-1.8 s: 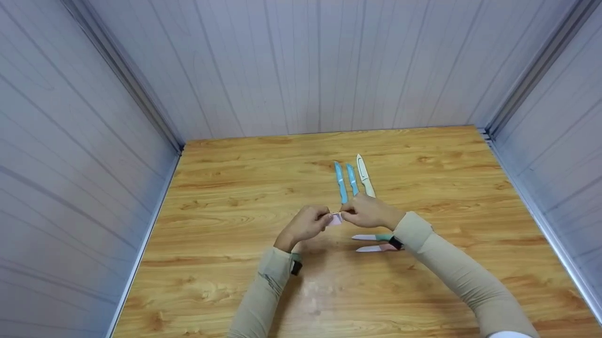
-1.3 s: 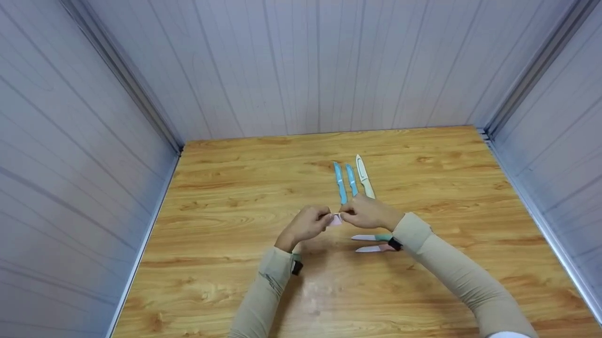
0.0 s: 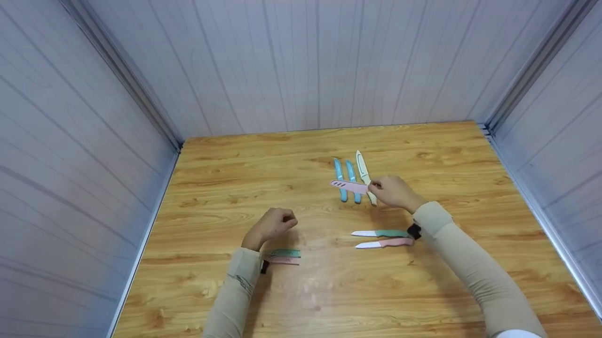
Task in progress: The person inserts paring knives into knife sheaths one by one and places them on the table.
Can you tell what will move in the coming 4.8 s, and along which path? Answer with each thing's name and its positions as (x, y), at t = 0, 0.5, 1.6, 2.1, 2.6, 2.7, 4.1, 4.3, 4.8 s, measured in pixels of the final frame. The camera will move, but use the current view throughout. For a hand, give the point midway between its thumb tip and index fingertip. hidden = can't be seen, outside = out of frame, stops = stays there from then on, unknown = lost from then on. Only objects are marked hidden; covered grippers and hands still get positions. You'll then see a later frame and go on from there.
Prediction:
pink knife with hole in handle: (371, 188) (386, 180) stops
pink slotted sheath: (350, 187) (369, 173) (377, 167) stops
green sheath: (286, 253) (286, 253) (289, 253) (289, 252) (290, 241) (290, 238) (298, 223) stops
left hand: (293, 222) (286, 240) (286, 250) (286, 250) (287, 239) (288, 236) (295, 224) stops
right hand: (366, 187) (382, 181) (383, 179) (380, 183) (380, 180) (380, 179) (378, 227) stops

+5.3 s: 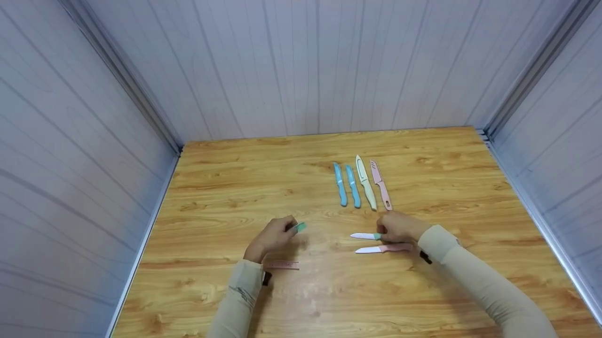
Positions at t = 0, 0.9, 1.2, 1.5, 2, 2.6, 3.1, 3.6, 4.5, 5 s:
green-handled paring knife: (377, 237) (369, 222) (364, 212) (360, 209) (352, 211) (349, 212) (348, 216) stops
green sheath: (297, 227) (301, 221) (305, 217) (308, 217) (311, 218) (313, 218) (316, 220) (317, 220) stops
left hand: (296, 228) (299, 220) (303, 216) (307, 216) (309, 217) (311, 219) (314, 219) (316, 219) stops
right hand: (378, 236) (367, 222) (362, 212) (357, 209) (350, 212) (346, 213) (343, 216) stops

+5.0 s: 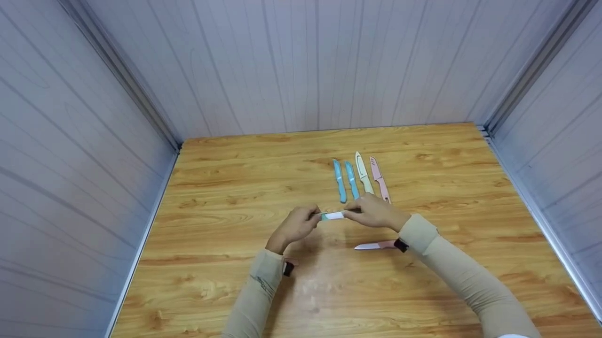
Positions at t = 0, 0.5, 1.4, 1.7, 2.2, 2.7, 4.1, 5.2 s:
green-handled paring knife: (344, 214) (343, 213) (341, 214) (341, 214) (340, 214) (339, 215) (339, 215) (368, 199)
green sheath: (321, 217) (322, 216) (323, 217) (324, 217) (326, 217) (327, 217) (329, 217) (351, 200)
left hand: (319, 215) (319, 215) (322, 215) (322, 215) (324, 215) (324, 215) (325, 216) (295, 232)
right hand: (339, 213) (338, 213) (336, 214) (335, 213) (335, 214) (334, 215) (335, 214) (365, 200)

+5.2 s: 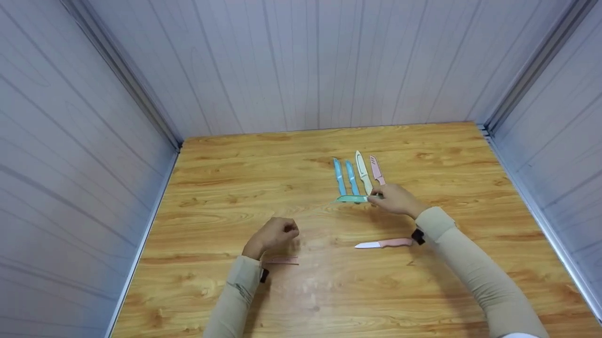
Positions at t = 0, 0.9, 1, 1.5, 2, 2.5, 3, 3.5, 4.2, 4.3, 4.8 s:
green-handled paring knife: (368, 198) (399, 177) (401, 177) (401, 178) (396, 179) stops
green sheath: (351, 199) (385, 169) stops
salmon-pink sheath: hidden (289, 260) (289, 260) (290, 260) (289, 261) (289, 261) (291, 251) (291, 236) (290, 224) stops
left hand: (296, 231) (288, 257) (288, 258) (287, 258) (286, 259) (287, 259) (290, 249) (289, 238) (289, 226) stops
right hand: (365, 198) (395, 178) (397, 177) (401, 178) (396, 179) (395, 181) (390, 181) (378, 210) (378, 243) (380, 246) (382, 242)

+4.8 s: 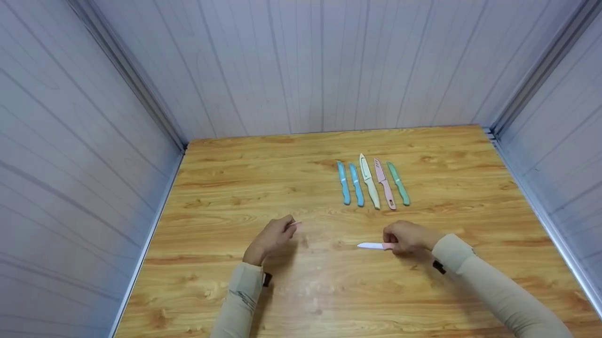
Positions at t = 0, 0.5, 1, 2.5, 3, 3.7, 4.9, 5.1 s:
salmon-pink-handled paring knife: (386, 246) (378, 228) (372, 214) (354, 210) (352, 212) stops
salmon-pink sheath: (294, 224) (298, 221) (306, 216) (317, 213) (319, 214) (321, 216) stops
left hand: (293, 227) (297, 223) (305, 217) (317, 216) (318, 216) stops
right hand: (386, 245) (376, 230) (370, 214) (349, 211) (346, 212) stops

